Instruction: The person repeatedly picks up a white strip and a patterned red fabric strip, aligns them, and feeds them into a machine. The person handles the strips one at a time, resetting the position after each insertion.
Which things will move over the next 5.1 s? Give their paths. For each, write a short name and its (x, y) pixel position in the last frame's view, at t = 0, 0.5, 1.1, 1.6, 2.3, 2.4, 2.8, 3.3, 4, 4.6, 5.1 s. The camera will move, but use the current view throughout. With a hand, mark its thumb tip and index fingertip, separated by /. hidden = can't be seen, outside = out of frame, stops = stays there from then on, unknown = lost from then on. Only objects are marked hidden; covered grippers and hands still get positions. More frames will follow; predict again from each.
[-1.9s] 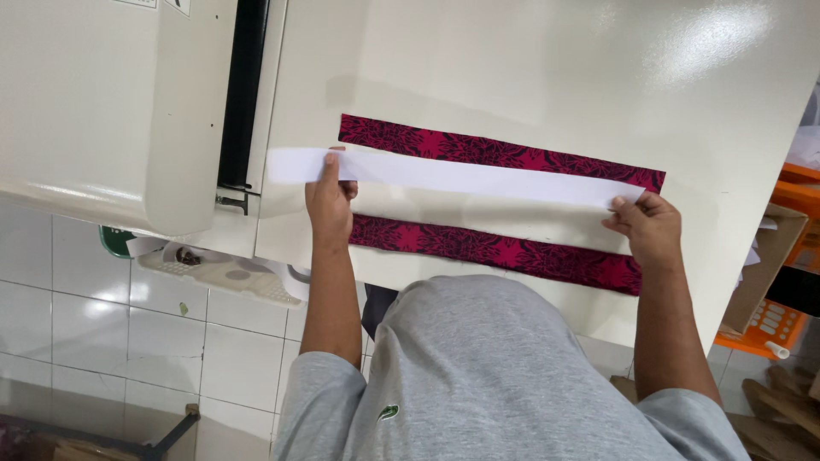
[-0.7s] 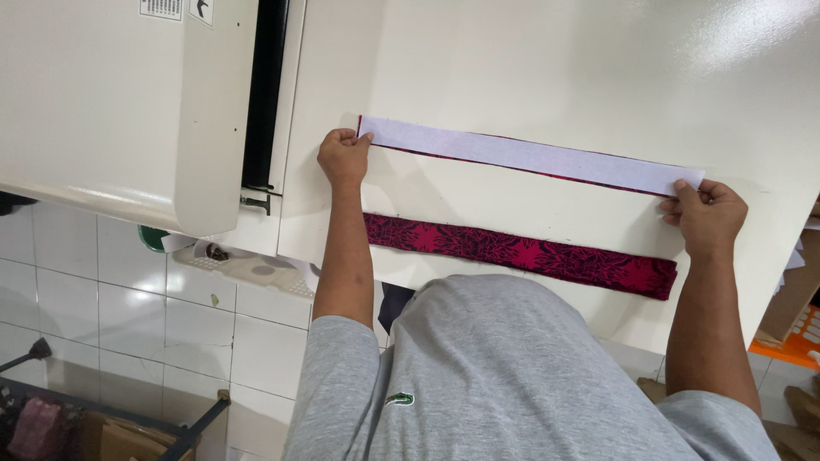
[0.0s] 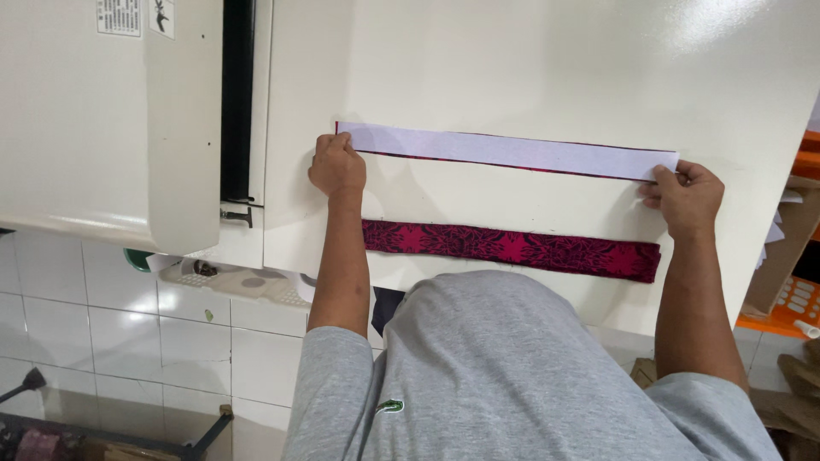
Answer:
white strip: (506, 151) (526, 151) (521, 150) (482, 148) (415, 130) (405, 128) (373, 117) (359, 117) (337, 108) (314, 104) (273, 95)
red patterned fabric strip: (506, 166) (506, 166) (515, 164) (482, 162) (414, 144) (404, 141) (372, 131) (359, 131) (357, 125) (315, 118) (279, 110)
left hand: (350, 146)/(349, 140) (411, 147)/(367, 138) (412, 147)/(361, 137) (386, 145)/(334, 131) (314, 129)/(271, 120) (303, 126)/(263, 117) (283, 104)/(243, 111) (278, 96)/(232, 109) (389, 133)/(335, 106) (479, 157)/(438, 113) (395, 176)/(356, 152)
right hand: (662, 168)/(663, 166) (678, 178)/(684, 174) (666, 177)/(689, 177) (705, 185)/(711, 186) (699, 195)/(702, 195) (699, 193)/(701, 193) (697, 189)/(698, 190) (698, 189)/(697, 190) (700, 185)/(702, 185) (691, 179)/(694, 182) (696, 175)/(699, 178)

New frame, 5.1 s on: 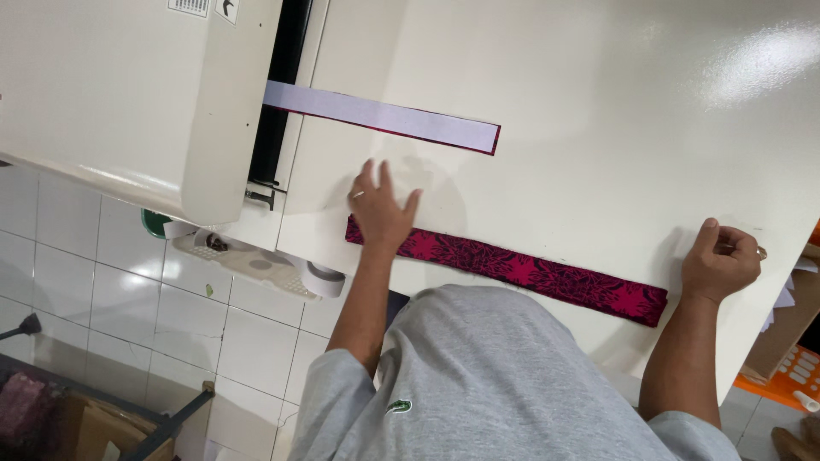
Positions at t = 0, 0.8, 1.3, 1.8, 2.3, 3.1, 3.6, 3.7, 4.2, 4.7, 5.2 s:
red patterned fabric strip: (502, 264) (500, 259) (501, 262) (494, 212) (504, 189) stops
white strip: hidden hidden hidden hidden hidden (290, 259) (298, 273) (299, 273) (291, 271) (200, 279) (464, 265)
left hand: (418, 194)/(384, 165) (350, 227)/(348, 228) (411, 228)/(422, 222) (345, 168)/(352, 180) (428, 193)/(391, 164) (297, 265)/(295, 279) (318, 282)/(310, 296) (318, 284)/(309, 297) (291, 287)/(297, 288) (197, 311)/(189, 285) (456, 280)/(475, 255)
right hand: (711, 233)/(713, 237) (711, 222)/(715, 229) (509, 279)/(515, 231) (644, 254)/(649, 248) (634, 235)/(663, 216) (761, 274)/(786, 280) (752, 265)/(778, 269) (755, 266)/(780, 269) (755, 266)/(782, 271) (731, 253)/(771, 247) (476, 309)/(473, 281)

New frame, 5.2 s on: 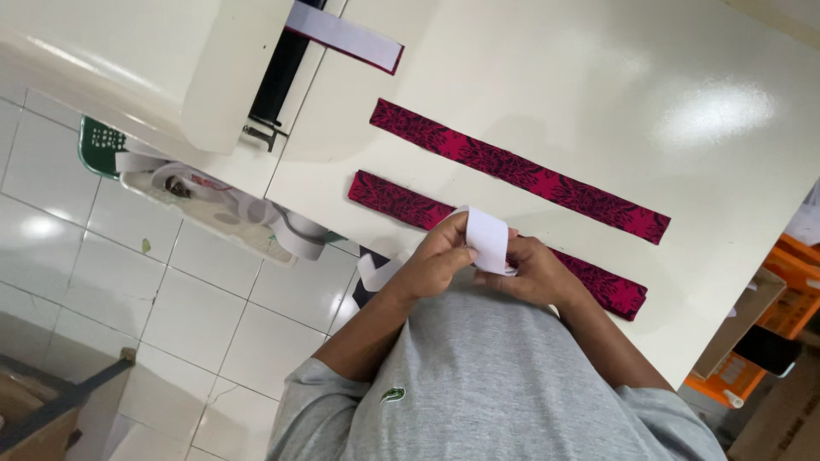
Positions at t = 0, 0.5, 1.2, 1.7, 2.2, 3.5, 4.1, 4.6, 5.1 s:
red patterned fabric strip: (515, 169) (515, 169) (515, 169) (515, 169) (515, 169) (515, 169) (512, 181) (474, 168) (413, 125)
white strip: (477, 236) (430, 179) (517, 164) (523, 167) (521, 165) (517, 166) (516, 167) (477, 151) (413, 107)
left hand: (470, 249)/(493, 225) (366, 154)/(379, 144) (388, 115)/(381, 113) (377, 115)/(362, 113) (376, 115)/(358, 113) (419, 137)/(377, 116) (428, 139)/(379, 113) (391, 121)/(351, 93) (326, 75)/(290, 52)
right hand: (481, 283)/(479, 255) (586, 240)/(581, 241) (646, 211)/(643, 221) (651, 213)/(651, 219) (647, 214)/(651, 219) (647, 217)/(658, 214) (648, 222)/(666, 222) (666, 238)/(672, 240) (660, 248)/(667, 247)

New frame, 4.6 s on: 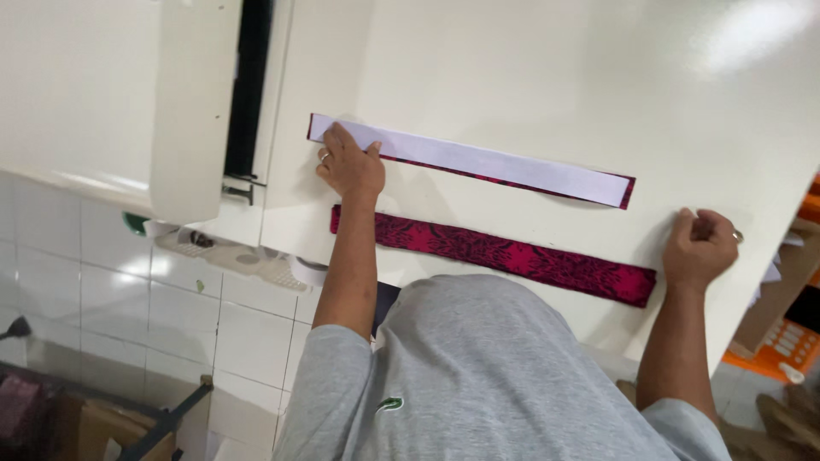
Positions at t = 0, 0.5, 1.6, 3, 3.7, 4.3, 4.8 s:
red patterned fabric strip: (468, 175) (400, 143) (381, 128) (324, 122) (320, 119) (301, 107) (295, 104)
white strip: (468, 159) (398, 126) (362, 108) (316, 105) (304, 98) (300, 92) (294, 89)
left hand: (377, 145)/(335, 127) (310, 113)/(273, 99) (408, 137)/(359, 111) (289, 97)/(295, 101) (302, 102)/(292, 107) (390, 119)/(342, 97) (400, 124)/(350, 102)
right hand: (688, 217)/(696, 219) (684, 228)/(692, 226) (607, 163)/(613, 166) (442, 131)/(456, 122) (443, 127)/(455, 123) (437, 126)/(451, 121) (431, 126)/(444, 109)

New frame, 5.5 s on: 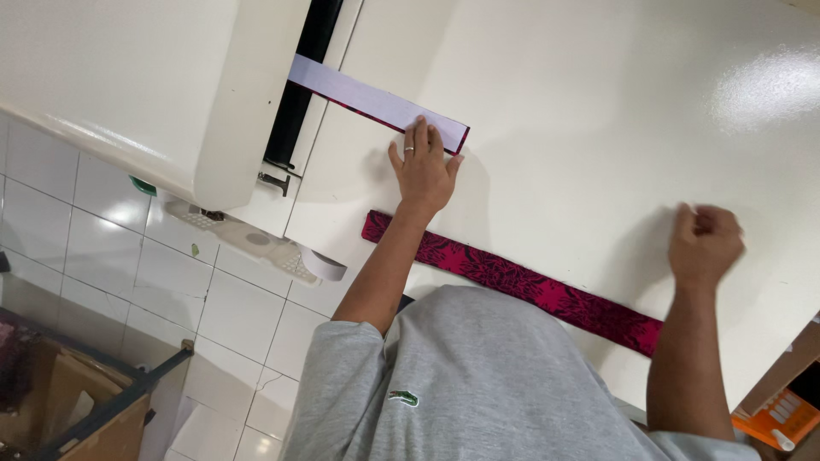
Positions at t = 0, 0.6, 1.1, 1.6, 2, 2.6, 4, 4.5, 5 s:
left hand: (458, 158)/(429, 129) (467, 169)/(424, 132) (459, 163)/(414, 128) (449, 156)/(402, 124) (443, 153)/(393, 121) (430, 143)/(380, 114) (402, 129)/(351, 102) (376, 189)/(340, 179) (383, 219)/(372, 225)
right hand: (683, 211)/(697, 212) (759, 300)/(790, 297) (758, 300)/(788, 298) (757, 298)/(787, 296) (757, 298)/(790, 295) (758, 297)/(792, 295) stops

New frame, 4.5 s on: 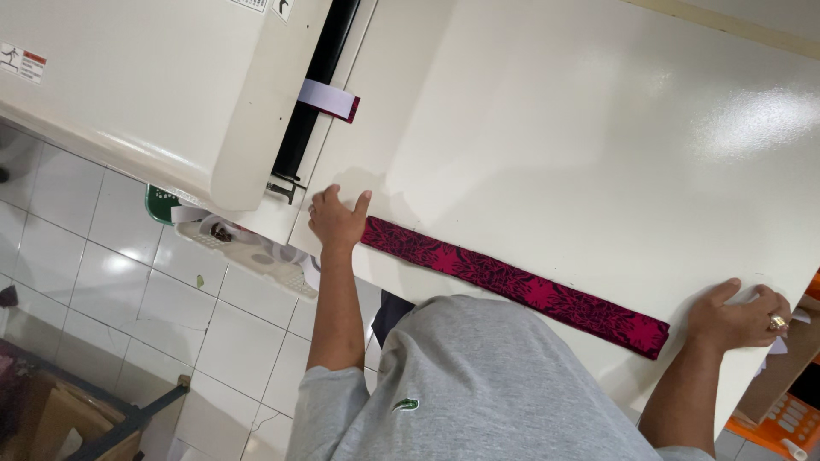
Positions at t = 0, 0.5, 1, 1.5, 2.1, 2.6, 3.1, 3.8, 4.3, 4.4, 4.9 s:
red patterned fabric strip: (505, 279) (511, 279) (509, 281) (506, 284) (512, 267) (552, 209) (553, 195) (519, 227) stops
white strip: hidden hidden hidden hidden hidden hidden hidden (309, 282) (324, 284) (321, 287) (271, 278)
left hand: (371, 196)/(337, 188) (377, 225)/(366, 231) (374, 227)/(373, 221) (397, 227)/(396, 228) (446, 212)/(448, 215) (415, 156)/(406, 152) (454, 185)/(418, 157) (320, 295)/(320, 311) (337, 301)/(343, 308) (333, 307)/(339, 315) (285, 304)/(290, 301)
right hand: (736, 291)/(768, 290) (737, 288)/(771, 286) (737, 288)/(770, 286) (737, 276)/(767, 278) (531, 295)/(533, 297) (688, 258)/(711, 252) (641, 256)/(685, 239) (743, 319)/(770, 327) (750, 324)/(779, 336) (755, 325)/(787, 337) (742, 324)/(789, 329)

